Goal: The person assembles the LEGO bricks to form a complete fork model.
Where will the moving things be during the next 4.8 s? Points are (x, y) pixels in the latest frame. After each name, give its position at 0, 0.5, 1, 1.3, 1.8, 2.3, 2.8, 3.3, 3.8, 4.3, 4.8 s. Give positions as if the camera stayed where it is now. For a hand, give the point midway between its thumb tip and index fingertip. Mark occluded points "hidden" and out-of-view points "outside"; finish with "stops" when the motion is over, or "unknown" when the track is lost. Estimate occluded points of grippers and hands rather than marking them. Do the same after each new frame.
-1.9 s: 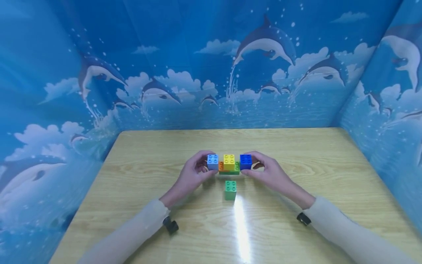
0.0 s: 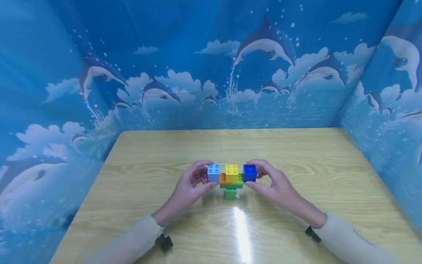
left hand: (214, 174) (214, 178) (214, 180) (217, 180) (223, 184) (223, 184) (221, 181) (217, 178) (216, 178) (215, 182) (215, 182)
right hand: (247, 174) (248, 176) (248, 176) (248, 174) (242, 180) (241, 183) (243, 180) (249, 173) (252, 178) (252, 182) (253, 182)

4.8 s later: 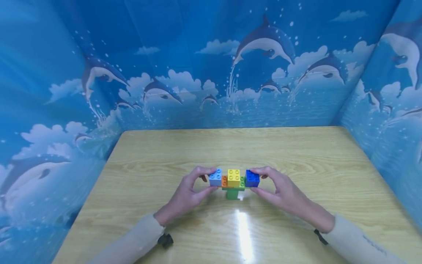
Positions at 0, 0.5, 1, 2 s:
multicolored three-pronged LEGO fork head: (233, 180) (231, 178) (232, 172) (232, 168)
left hand: (215, 181) (213, 179) (213, 173) (215, 166)
right hand: (253, 180) (251, 179) (251, 171) (248, 166)

